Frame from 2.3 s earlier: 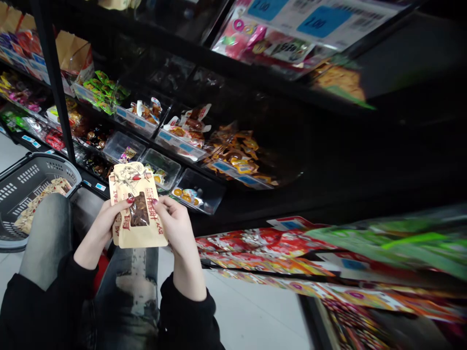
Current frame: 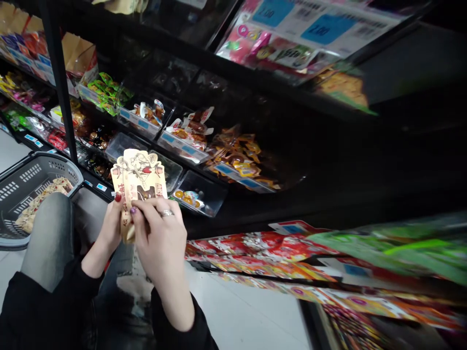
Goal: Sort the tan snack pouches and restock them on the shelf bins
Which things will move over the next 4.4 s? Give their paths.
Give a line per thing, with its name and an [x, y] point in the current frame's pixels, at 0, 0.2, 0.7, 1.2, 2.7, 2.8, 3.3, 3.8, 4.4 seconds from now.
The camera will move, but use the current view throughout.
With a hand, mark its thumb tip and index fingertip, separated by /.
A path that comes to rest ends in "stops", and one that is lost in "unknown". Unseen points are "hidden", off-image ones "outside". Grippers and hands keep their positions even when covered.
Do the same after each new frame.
stack of tan snack pouches with red print: [139, 189] [138, 192] [141, 194] [140, 192] [148, 195] [147, 193] [140, 194] [139, 197] [135, 190]
right hand: [136, 207]/[129, 205] [159, 205]/[147, 199] [167, 200]/[160, 207] [166, 200]/[160, 207] [182, 210]/[178, 211] [174, 209]/[169, 211] [157, 210]/[162, 208] [156, 205]/[160, 215] [132, 215]/[126, 211]

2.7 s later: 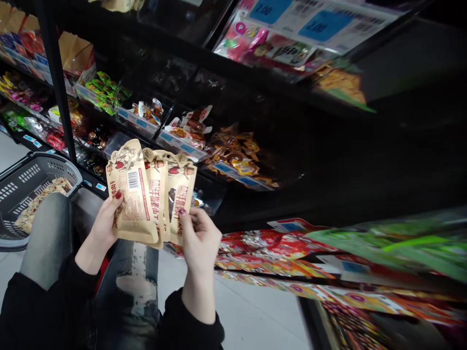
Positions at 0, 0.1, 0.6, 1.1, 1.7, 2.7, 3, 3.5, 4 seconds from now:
stack of tan snack pouches with red print: [147, 194] [146, 193] [139, 194] [138, 197] [134, 190] [139, 198] [134, 195] [152, 198] [124, 183]
left hand: [123, 191]/[129, 188] [124, 192]/[130, 188] [136, 195]/[139, 193] [132, 193]/[138, 194] [131, 194]/[132, 196] [137, 204]/[137, 197] [127, 195]/[125, 177] [136, 197]/[129, 182] [119, 192]/[118, 178]
right hand: [181, 209]/[177, 211] [173, 209]/[168, 210] [156, 210]/[161, 208] [155, 205]/[159, 215] [131, 215]/[125, 210] [159, 202]/[156, 207] [212, 205]/[207, 209] [166, 205]/[168, 207] [124, 193]/[132, 180]

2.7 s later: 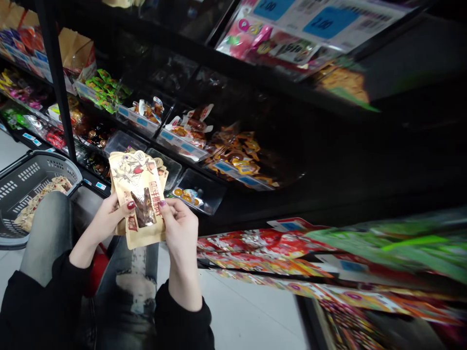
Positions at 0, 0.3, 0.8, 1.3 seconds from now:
stack of tan snack pouches with red print: [139, 197] [134, 194] [152, 197] [124, 182]
left hand: [138, 203]/[138, 196] [128, 194]/[126, 176] [137, 196]/[129, 181] [119, 191]/[118, 177]
right hand: [159, 201]/[157, 206] [212, 205]/[207, 208] [167, 204]/[169, 206] [125, 192]/[132, 179]

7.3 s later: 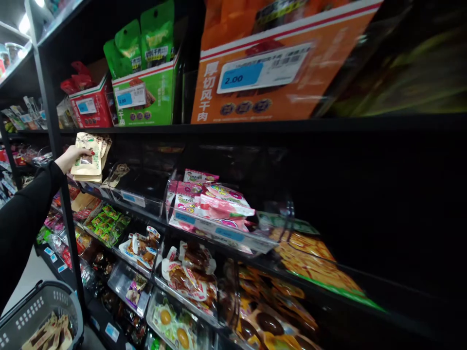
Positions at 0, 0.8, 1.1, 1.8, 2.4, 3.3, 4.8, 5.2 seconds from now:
stack of tan snack pouches with green print: [90, 157] outside outside outside outside outside outside outside
left hand: [94, 154]/[92, 150] outside/[77, 342] outside outside outside outside outside outside

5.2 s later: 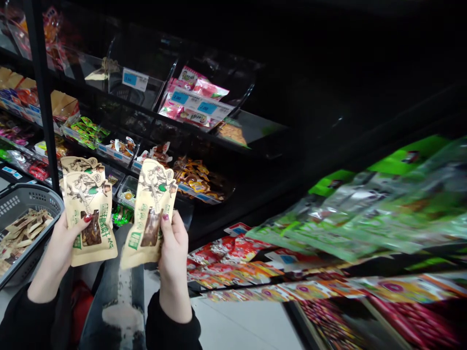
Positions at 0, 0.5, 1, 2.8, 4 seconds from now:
stack of tan snack pouches with green print: [88, 211] [116, 221] [113, 217] [93, 207] [116, 219]
left hand: [92, 214]/[85, 201] [102, 224]/[97, 201] [107, 222]/[100, 202] [84, 211]/[89, 205] [99, 215]/[104, 209]
right hand: [164, 212]/[158, 212] [142, 216]/[125, 225] [158, 197]/[136, 196] [167, 209]/[158, 215] [145, 202]/[127, 210]

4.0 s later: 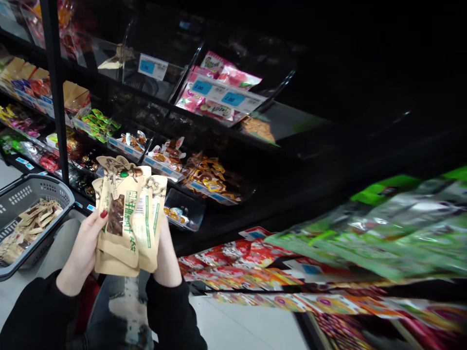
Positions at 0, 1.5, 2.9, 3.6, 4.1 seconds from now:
stack of tan snack pouches with green print: [127, 216] [114, 218] [119, 217] stops
left hand: [110, 210]/[114, 205] [106, 211]/[82, 181] [107, 219]/[102, 213] [105, 209]/[112, 207] [123, 219]/[121, 213]
right hand: [158, 200]/[138, 207] [168, 212]/[171, 223] [157, 203]/[151, 206] [140, 213]/[142, 223] [140, 214]/[139, 225]

